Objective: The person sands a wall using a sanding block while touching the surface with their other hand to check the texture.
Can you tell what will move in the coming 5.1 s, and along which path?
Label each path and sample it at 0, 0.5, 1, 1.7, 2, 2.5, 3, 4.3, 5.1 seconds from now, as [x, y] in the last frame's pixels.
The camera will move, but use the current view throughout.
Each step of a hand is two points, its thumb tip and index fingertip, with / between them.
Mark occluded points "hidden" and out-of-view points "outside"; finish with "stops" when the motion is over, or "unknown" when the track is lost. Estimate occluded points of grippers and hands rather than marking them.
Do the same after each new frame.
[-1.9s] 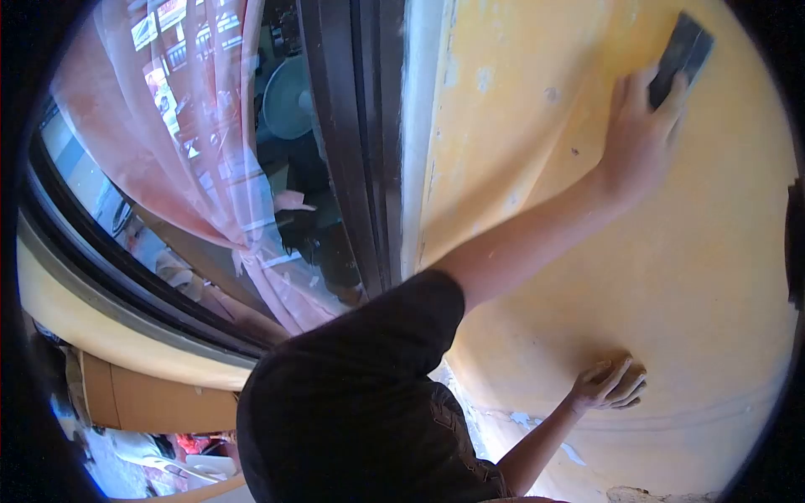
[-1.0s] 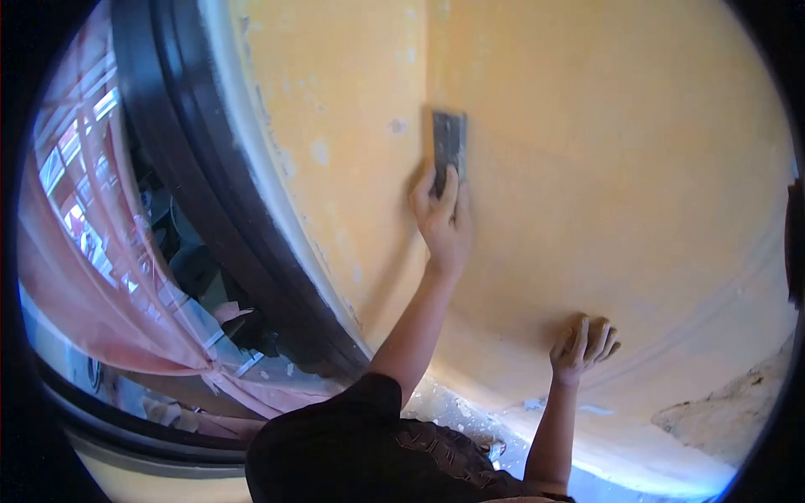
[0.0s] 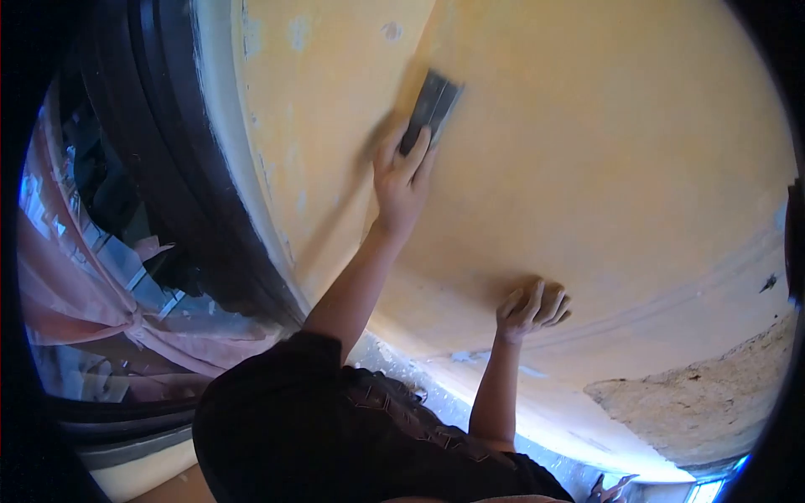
dark sanding block: [430, 112] [447, 103] [477, 272] [467, 315] [471, 319] [514, 351] [534, 368] [576, 404] [566, 414]
left hand: [433, 157]/[428, 135] [446, 144]/[441, 121] [456, 298]/[467, 282] [442, 332]/[456, 312] [449, 339]/[461, 323] [443, 222]/[447, 202] [558, 68]/[542, 15] [659, 374]/[686, 340] [549, 362]/[573, 332]
right hand: [523, 291]/[543, 280] [524, 291]/[540, 279] [521, 294]/[538, 282] [483, 318]/[504, 285] [462, 327]/[470, 307] [505, 352]/[511, 351] [525, 371]/[536, 367] [566, 397]/[580, 400] [561, 423]/[574, 412]

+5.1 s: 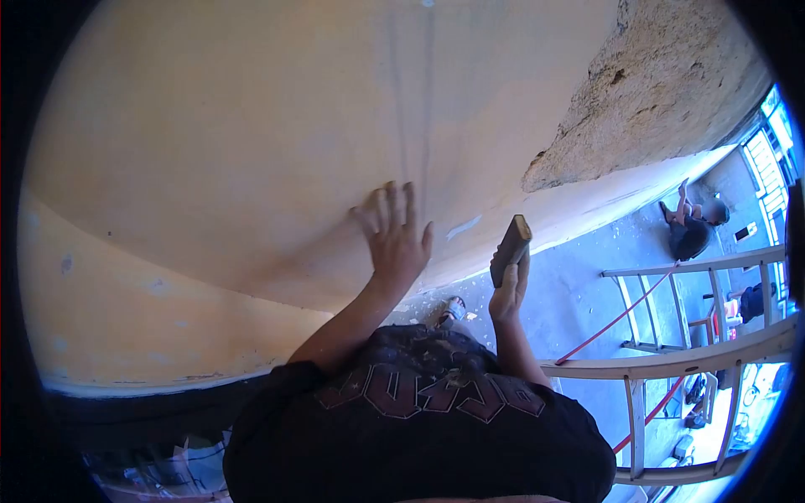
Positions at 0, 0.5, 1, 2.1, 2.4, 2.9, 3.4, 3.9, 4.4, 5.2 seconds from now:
dark sanding block: [511, 249] [480, 246] [568, 86] [525, 161] [561, 104] [570, 89] [570, 106] [569, 108] [542, 115] [500, 174]
left hand: [433, 228]/[412, 186] [327, 235]/[263, 207] [367, 184]/[304, 134] [395, 173]/[343, 135] [419, 161]/[376, 120] [406, 186]/[385, 147] [406, 201]/[377, 152] [406, 200]/[376, 151] [422, 191]/[389, 144] [383, 183]/[351, 151]
right hand: [512, 265]/[521, 236] [475, 267]/[494, 239] [548, 101]/[580, 86] [515, 166]/[529, 151] [541, 112]/[567, 99] [551, 108]/[574, 96] [548, 127]/[569, 116] [550, 120]/[574, 112] [524, 133]/[545, 119] [485, 181]/[500, 172]

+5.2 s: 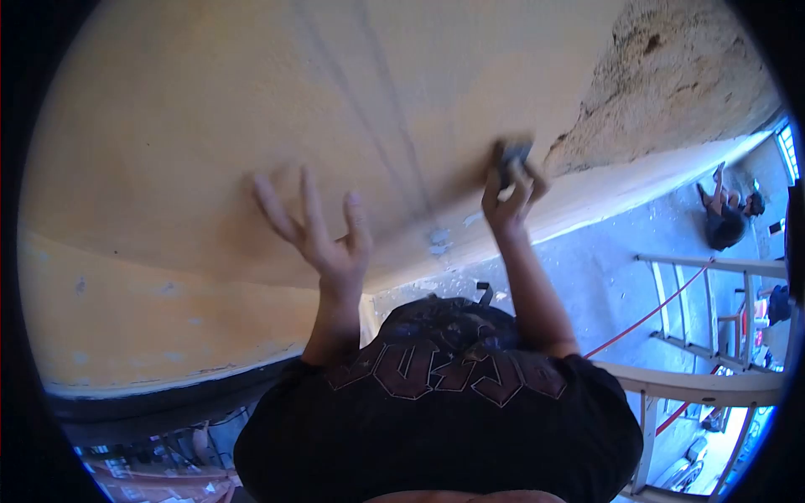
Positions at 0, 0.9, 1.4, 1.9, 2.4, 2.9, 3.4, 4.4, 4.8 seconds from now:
dark sanding block: [512, 162] [520, 175] [512, 174] [492, 183] [475, 187] [438, 201] [433, 190] [477, 175] [481, 188]
left hand: [353, 191]/[307, 162] [373, 171]/[294, 136] unknown
right hand: [495, 170]/[511, 160] [506, 178]/[519, 173] [500, 183]/[511, 177] [479, 191]/[492, 184] [461, 196]/[471, 190] [431, 211]/[440, 205] [421, 198]/[434, 193] [464, 180]/[477, 176] [471, 193]/[485, 188]

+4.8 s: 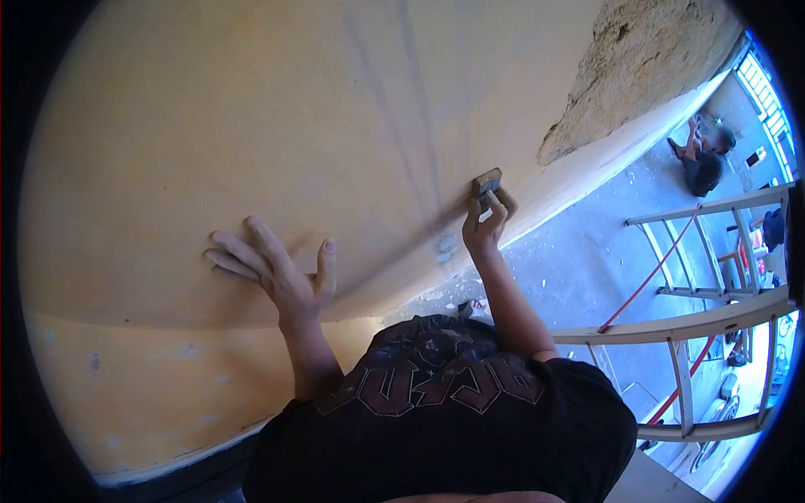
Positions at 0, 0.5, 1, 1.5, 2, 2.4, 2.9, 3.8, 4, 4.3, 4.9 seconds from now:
dark sanding block: [487, 189] [515, 174] [508, 158] [529, 151] [532, 150] [552, 114] [535, 137] [511, 29] [456, 168] outside [432, 63]
right hand: [478, 195]/[492, 187] [507, 184]/[520, 175] [499, 172]/[514, 164] [516, 162]/[534, 156] [520, 155]/[537, 148] [533, 130]/[552, 124] [518, 151]/[538, 145] [487, 60]/[520, 37] [444, 185]/[463, 176] [408, 36]/outside [411, 100]/[438, 80]

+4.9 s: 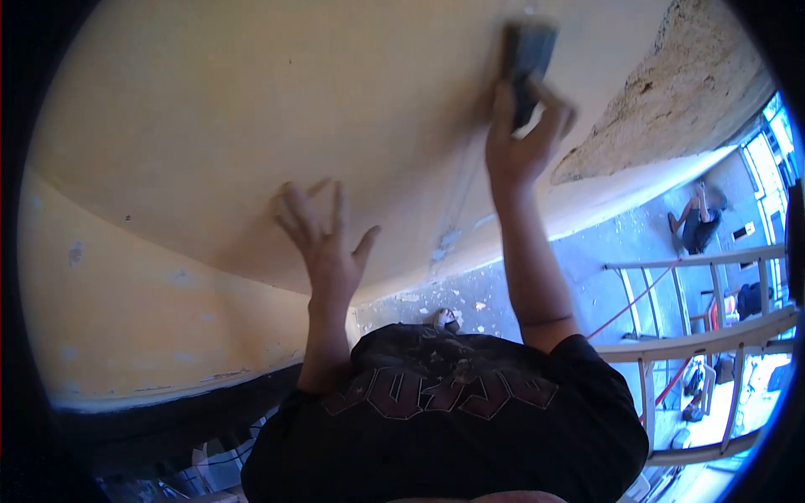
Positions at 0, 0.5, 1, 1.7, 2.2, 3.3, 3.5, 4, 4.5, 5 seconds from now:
dark sanding block: [527, 68] [496, 155] [492, 150] [483, 164] [539, 130] [531, 215] [512, 255] [476, 254] [401, 295] [368, 309]
left hand: [371, 227]/[335, 184] [455, 212]/[436, 158] [427, 222]/[419, 170] [370, 235]/[364, 217] [357, 205]/[327, 176] [353, 170]/[283, 151] [358, 164]/[287, 147] [339, 235]/[280, 204] [406, 285]/[374, 255] [367, 296]/[342, 279]
right hand: [503, 88]/[528, 80] [483, 171]/[502, 166] [473, 166]/[497, 157] [468, 179]/[486, 172] [524, 126]/[546, 118] [524, 224]/[541, 220] [510, 259]/[522, 254] [484, 254]/[479, 248] [407, 298]/[405, 279] [369, 318]/[366, 296]

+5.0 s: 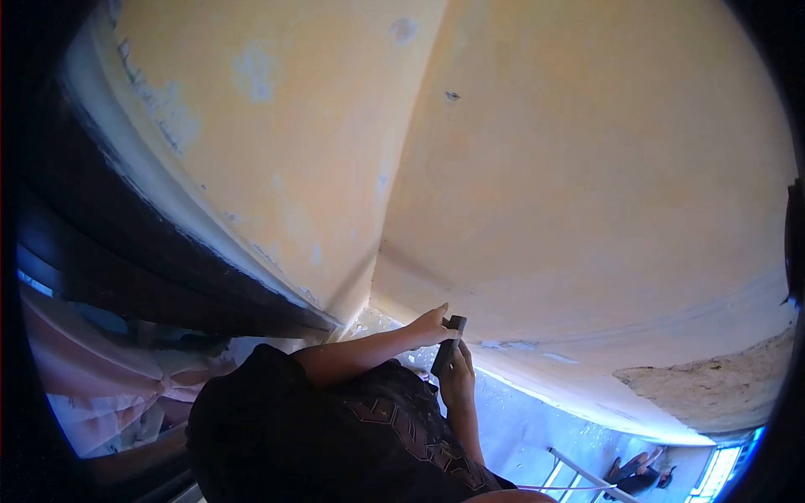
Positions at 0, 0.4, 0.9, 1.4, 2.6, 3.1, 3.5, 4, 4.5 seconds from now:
dark sanding block: [449, 346] [438, 335] [428, 332] [428, 331] [440, 343] [494, 353] [594, 379] [598, 366] [603, 363]
left hand: [459, 337]/[443, 303] [446, 324]/[433, 293] [433, 318]/[425, 293] [431, 319]/[427, 294] [442, 328]/[444, 300] [497, 344]/[505, 314] [597, 333]/[618, 311] [619, 317]/[646, 292] [610, 313]/[636, 285]
right hand: [450, 354]/[460, 337] [437, 343]/[427, 339] [429, 339]/[419, 339] [425, 340]/[418, 339] [440, 353]/[452, 334] [485, 364]/[500, 347] [581, 379]/[598, 384] [586, 368]/[602, 367] [591, 366]/[605, 364]

